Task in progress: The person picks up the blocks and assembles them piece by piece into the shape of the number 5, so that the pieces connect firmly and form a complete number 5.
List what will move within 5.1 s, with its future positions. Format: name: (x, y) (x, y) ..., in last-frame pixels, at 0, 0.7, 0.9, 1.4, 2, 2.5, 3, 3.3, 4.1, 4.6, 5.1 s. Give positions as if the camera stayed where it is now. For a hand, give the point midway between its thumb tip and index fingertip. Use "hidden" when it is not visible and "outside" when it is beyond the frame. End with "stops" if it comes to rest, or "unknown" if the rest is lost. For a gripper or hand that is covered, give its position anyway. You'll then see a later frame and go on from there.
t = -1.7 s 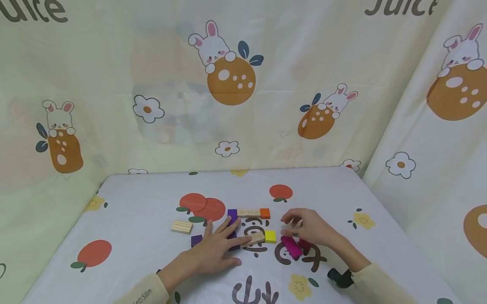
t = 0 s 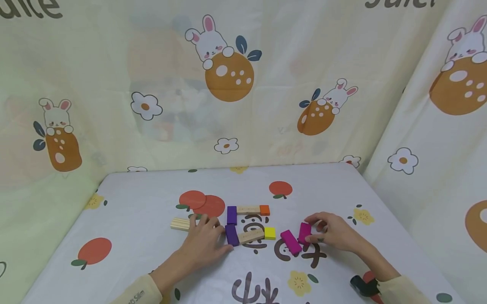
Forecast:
magenta rectangular block: (304, 233) (304, 233) (304, 233) (305, 232) (305, 233) (305, 232) (305, 232) (306, 228) (286, 241) (278, 252) (274, 255)
left hand: (236, 237) (236, 235) (238, 233) (246, 233) (252, 235) stops
right hand: (311, 229) (312, 230) (312, 231) (312, 231) (311, 231) (312, 231) (311, 231) (312, 228) (293, 239) (284, 250) (281, 255)

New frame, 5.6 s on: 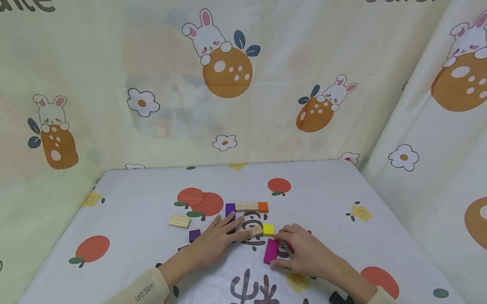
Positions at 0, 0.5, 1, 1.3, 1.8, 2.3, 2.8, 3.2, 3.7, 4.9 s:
right hand: (279, 251) (281, 252) (280, 250) (279, 249) (279, 248) (280, 250) (279, 250) (280, 250) (280, 248) (295, 238)

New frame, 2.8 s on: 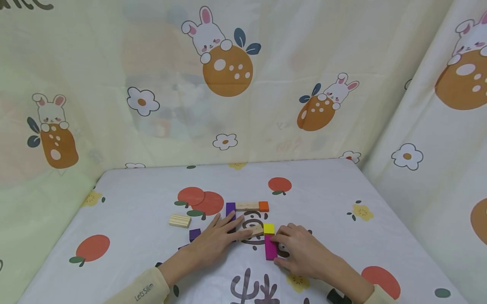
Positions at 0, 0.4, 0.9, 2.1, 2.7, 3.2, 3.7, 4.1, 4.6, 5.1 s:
magenta rectangular block: hidden hidden hidden (290, 240) (290, 243) (286, 266) (283, 278) (282, 279) (278, 277) (273, 275)
right hand: (280, 250) (280, 249) (280, 248) (295, 238) (294, 243) (290, 265) (287, 279) (291, 276) (287, 278) (282, 275)

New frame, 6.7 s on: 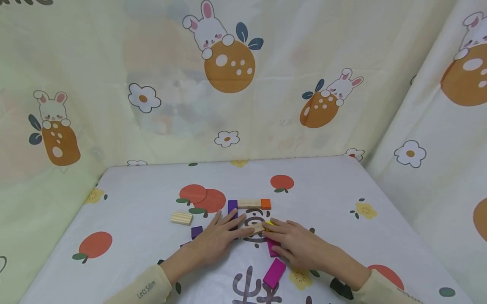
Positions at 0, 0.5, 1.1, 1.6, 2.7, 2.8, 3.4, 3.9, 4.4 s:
left hand: (253, 231) (254, 230) (259, 240) (284, 277) (281, 274) (280, 274) (278, 272) (276, 268) (277, 268)

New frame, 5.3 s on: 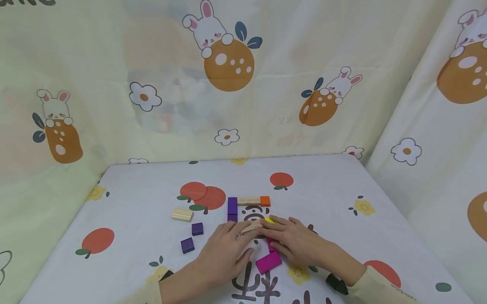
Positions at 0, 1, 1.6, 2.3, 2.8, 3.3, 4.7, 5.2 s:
striped natural wood block: (183, 215) (183, 215) (182, 215) (179, 214) (188, 216) (204, 227) (227, 263) (237, 268)
left hand: (265, 238) (193, 207) (188, 212) (185, 212) (193, 213) (207, 224) (229, 258) (239, 263)

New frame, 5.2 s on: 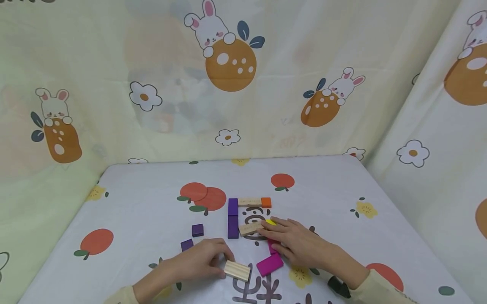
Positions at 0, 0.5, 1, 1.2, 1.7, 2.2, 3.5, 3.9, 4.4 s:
striped natural wood block: (237, 270) (244, 273) stops
small purple cube: (198, 230) (198, 230) (198, 230) (198, 230) (198, 230) (198, 230) (198, 228) (199, 225) (213, 238)
left hand: (240, 265) (247, 268) (249, 270) (249, 269) (248, 263) (217, 226) (210, 226) (212, 224) (225, 237)

